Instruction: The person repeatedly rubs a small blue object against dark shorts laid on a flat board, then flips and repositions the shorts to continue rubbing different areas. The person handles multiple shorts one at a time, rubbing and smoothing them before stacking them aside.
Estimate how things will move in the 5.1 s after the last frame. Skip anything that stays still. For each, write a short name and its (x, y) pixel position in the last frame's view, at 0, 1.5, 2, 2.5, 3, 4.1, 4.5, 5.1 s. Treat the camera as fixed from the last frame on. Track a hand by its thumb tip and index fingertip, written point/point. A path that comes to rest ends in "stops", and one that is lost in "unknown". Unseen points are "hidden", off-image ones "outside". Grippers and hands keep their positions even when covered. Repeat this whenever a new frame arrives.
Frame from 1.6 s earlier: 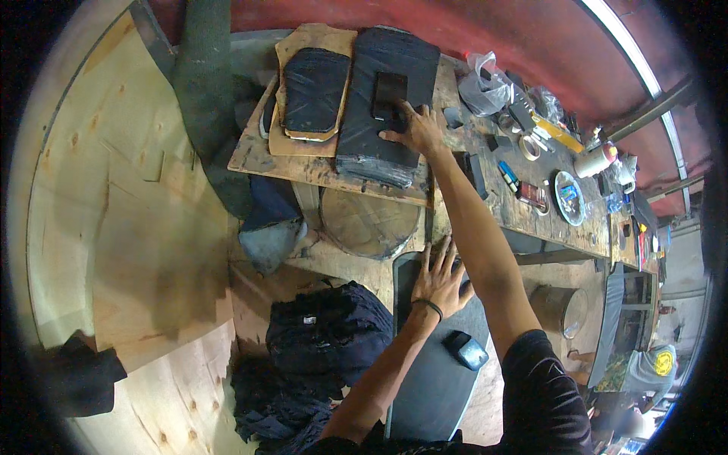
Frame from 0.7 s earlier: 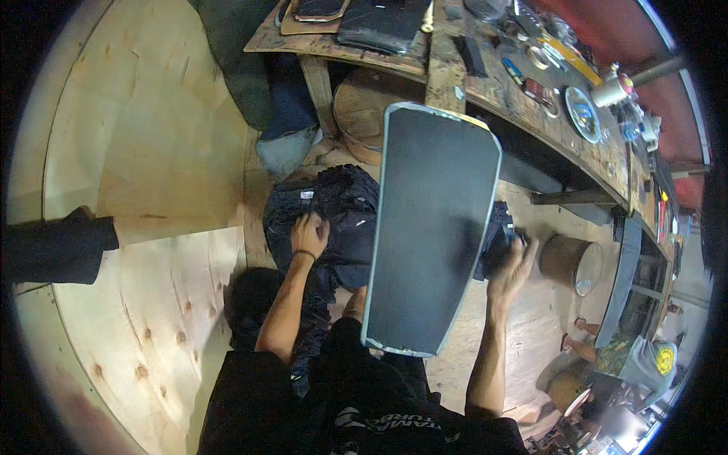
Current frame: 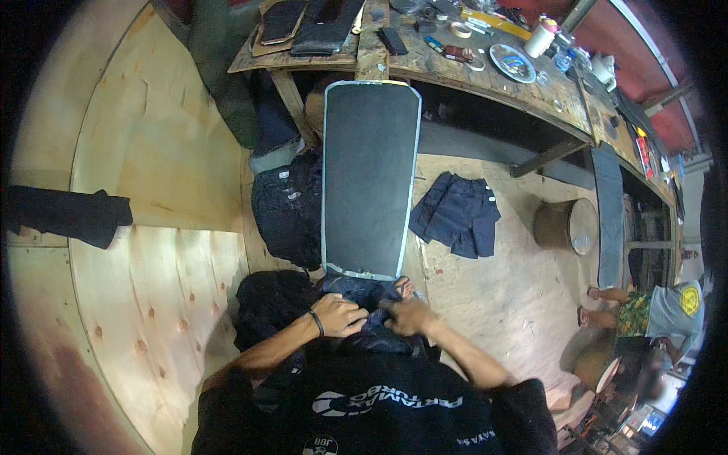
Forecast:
small blue rubbing block: hidden hidden hidden (361, 180) (353, 157) (384, 198) (402, 146) (418, 152)
dark denim shorts with large DIOR print: (366, 312) (362, 162) (363, 156) (364, 143) (360, 140) (371, 141) (361, 182) (364, 191)
left hand: (362, 324)/(361, 314) (409, 139)/(404, 104) (399, 122)/(396, 112) (403, 113)/(395, 77) (411, 103)/(392, 88) (406, 96)/(385, 79) (341, 226)/(321, 216) (383, 179)/(327, 152)
right hand: (386, 324)/(382, 302) (414, 165)/(431, 174) (413, 171)/(429, 192) (351, 194)/(362, 157) (341, 169)/(350, 148) (361, 196)/(376, 176) (385, 166)/(411, 144) (391, 155)/(427, 140)

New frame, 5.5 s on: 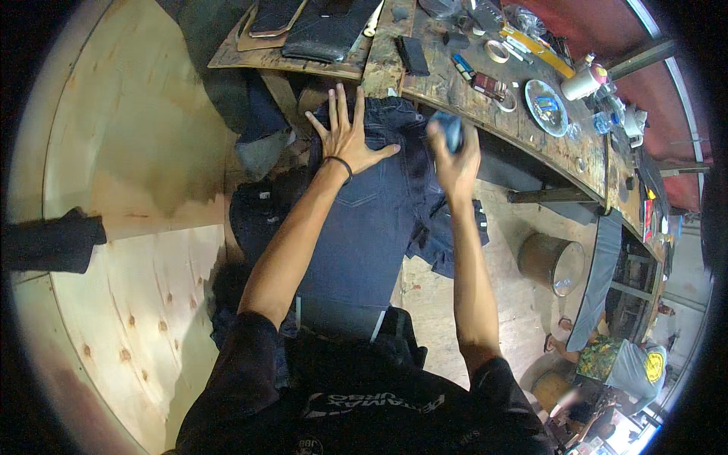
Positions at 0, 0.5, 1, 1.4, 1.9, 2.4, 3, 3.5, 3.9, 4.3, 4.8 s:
small blue rubbing block: (447, 132) (391, 205) (378, 236) (355, 209) (334, 206) (330, 245) (360, 190) (408, 275) (347, 339) (339, 298) (340, 241)
dark denim shorts with large DIOR print: (370, 202) (371, 186) (370, 188) (370, 186) (370, 183) (370, 188) (372, 182) (361, 241) (347, 290) (314, 262) (354, 178)
left hand: (397, 150)/(355, 87) (409, 138)/(373, 81) (411, 132)/(377, 80) unknown
right hand: (427, 143)/(448, 136) (379, 207)/(397, 196) (358, 252)/(377, 231) (340, 239)/(356, 217) (323, 229)/(340, 207) (316, 256)/(324, 228) (351, 196)/(365, 178) (404, 254)/(418, 250) (336, 339)/(362, 299) (323, 296)/(354, 260) (325, 251)/(341, 221)

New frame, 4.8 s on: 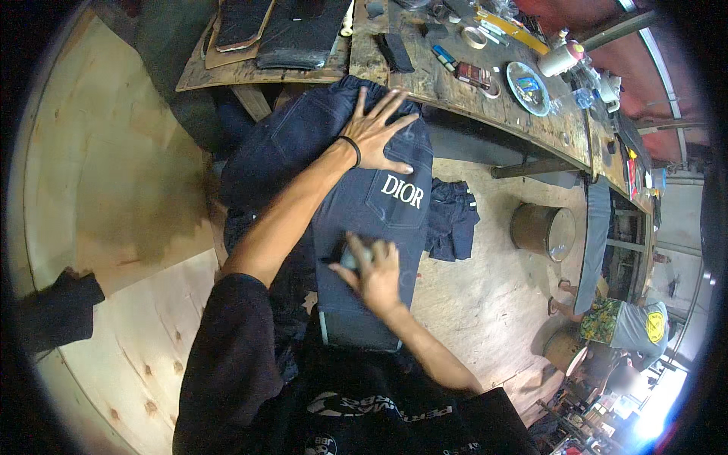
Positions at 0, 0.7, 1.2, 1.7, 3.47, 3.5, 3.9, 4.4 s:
small blue rubbing block: (353, 256) (341, 232) (371, 241) (357, 290) (275, 260) (274, 251) (392, 186) (409, 137)
dark denim shorts with large DIOR print: (353, 188) (354, 194) (356, 199) (358, 192) (364, 280) (366, 272) (363, 238) (361, 216)
left hand: (405, 173)/(411, 118) (413, 174)/(392, 139) (410, 171)/(384, 137) (412, 177)/(412, 114) (278, 269)/(280, 260) (269, 260)/(275, 251) (344, 159)/(304, 154) (370, 172)/(341, 161)
right hand: (339, 268)/(350, 236) (329, 251)/(346, 222) (351, 278)/(362, 251) (343, 299)/(357, 272) (284, 280)/(297, 250) (275, 271)/(290, 239) (373, 185)/(411, 160) (389, 142)/(424, 123)

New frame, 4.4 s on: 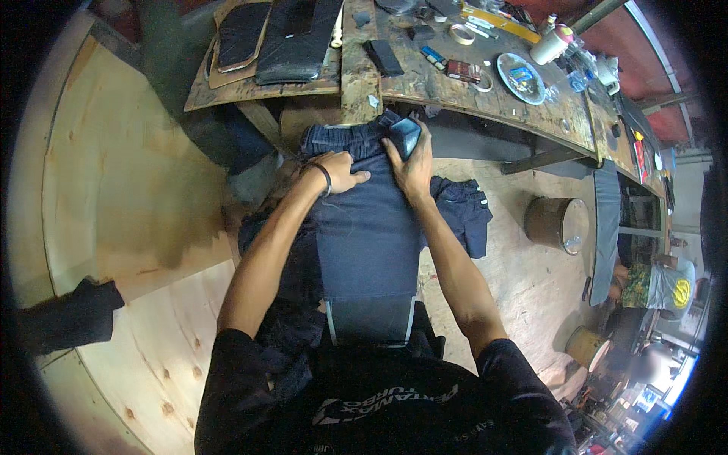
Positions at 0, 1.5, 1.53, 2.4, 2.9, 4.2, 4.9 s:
small blue rubbing block: (404, 136) (352, 266) (354, 278) (380, 205) (351, 248) hidden (446, 342)
dark denim shorts with large DIOR print: (364, 216) (377, 202) (377, 201) (374, 199) (375, 198) (420, 354) (456, 230)
left hand: (369, 174)/(343, 165) (381, 144)/(337, 121) (381, 144)/(338, 122) (376, 140)/(331, 123) (381, 141)/(335, 120) (382, 390)/(384, 371) (289, 231)/(282, 227)
right hand: (385, 143)/(417, 122) (345, 278)/(348, 247) (347, 286)/(347, 255) (367, 240)/(376, 208) (342, 266)/(349, 239) (452, 367)/(446, 363) (452, 319)/(468, 315)

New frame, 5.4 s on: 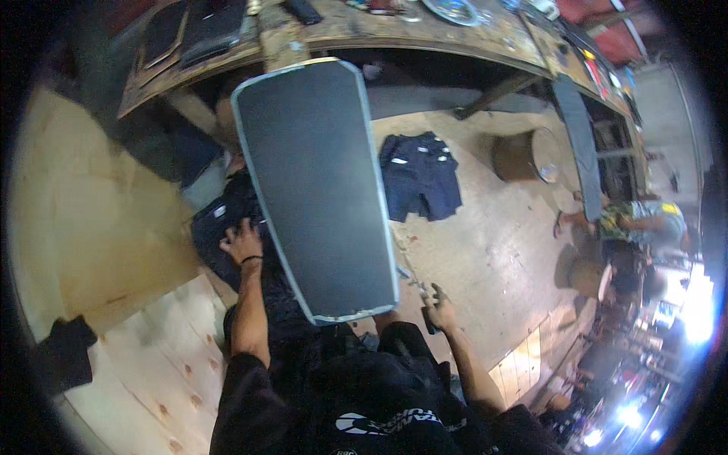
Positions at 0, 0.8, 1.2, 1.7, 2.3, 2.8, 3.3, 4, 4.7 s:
small blue rubbing block: (431, 318) (408, 321) (427, 281) (424, 246) (396, 206) (399, 205) (418, 193) (421, 270) (416, 274)
dark denim shorts with small white label: (230, 237) (370, 328) (373, 326) (339, 280) (330, 254) (335, 257) (306, 216) (315, 222) (327, 239)
thin dark fabric strip: hidden hidden hidden hidden (234, 179) (111, 211) (180, 206) stops
left hand: (256, 233)/(244, 217) (372, 346)/(369, 335) (349, 332)/(342, 324) (309, 230)/(294, 235) (198, 174)/(196, 185) (108, 240)/(97, 265) (377, 231)/(351, 166) (319, 247)/(276, 212) (358, 237)/(332, 184)
right hand: (423, 295)/(436, 282) (407, 328)/(402, 312) (424, 292)/(419, 281) (413, 223)/(415, 223) (385, 197)/(393, 191) (384, 196)/(397, 185) (385, 173)/(397, 155) (378, 253)/(405, 196) (375, 240)/(391, 237)

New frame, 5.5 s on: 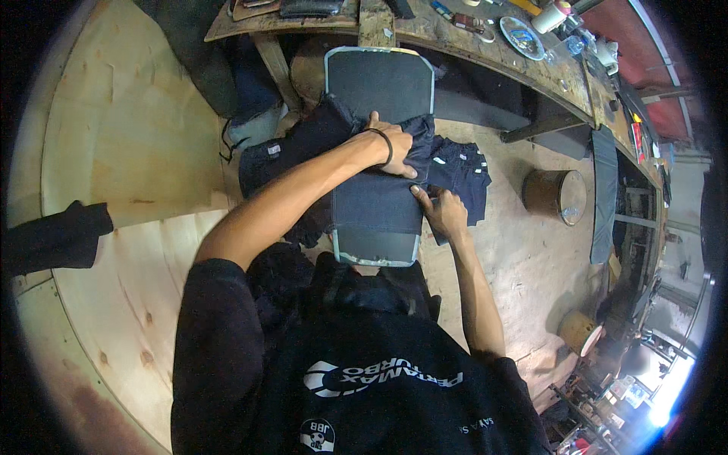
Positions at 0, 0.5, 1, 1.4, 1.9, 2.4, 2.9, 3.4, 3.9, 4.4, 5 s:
small blue rubbing block: (438, 227) (434, 227) (383, 212) (362, 193) (375, 158) (418, 158) (420, 162) (416, 153) (421, 137) (419, 140) (426, 233)
dark denim shorts with small white label: (370, 182) (374, 166) (365, 167) (371, 161) (369, 173) (365, 171) (372, 181) (370, 167) (362, 164) (367, 164) (368, 223)
left hand: (410, 176)/(395, 153) (390, 136)/(385, 121) (405, 147)/(408, 118) (407, 148)/(399, 99) (400, 146)/(400, 86) (399, 147)/(385, 97) (384, 157)/(366, 160) (370, 140)/(354, 92) (374, 225)/(354, 181) (352, 201)/(335, 161) (330, 257)/(315, 259)
right hand: (413, 190)/(431, 197) (413, 188)/(434, 187) (367, 221)/(383, 185) (351, 203)/(360, 174) (359, 206)/(368, 177) (413, 155)/(425, 131) (414, 155)/(426, 132) (406, 144)/(424, 131) (407, 130)/(437, 116) (407, 133)/(437, 118) (424, 235)/(429, 220)

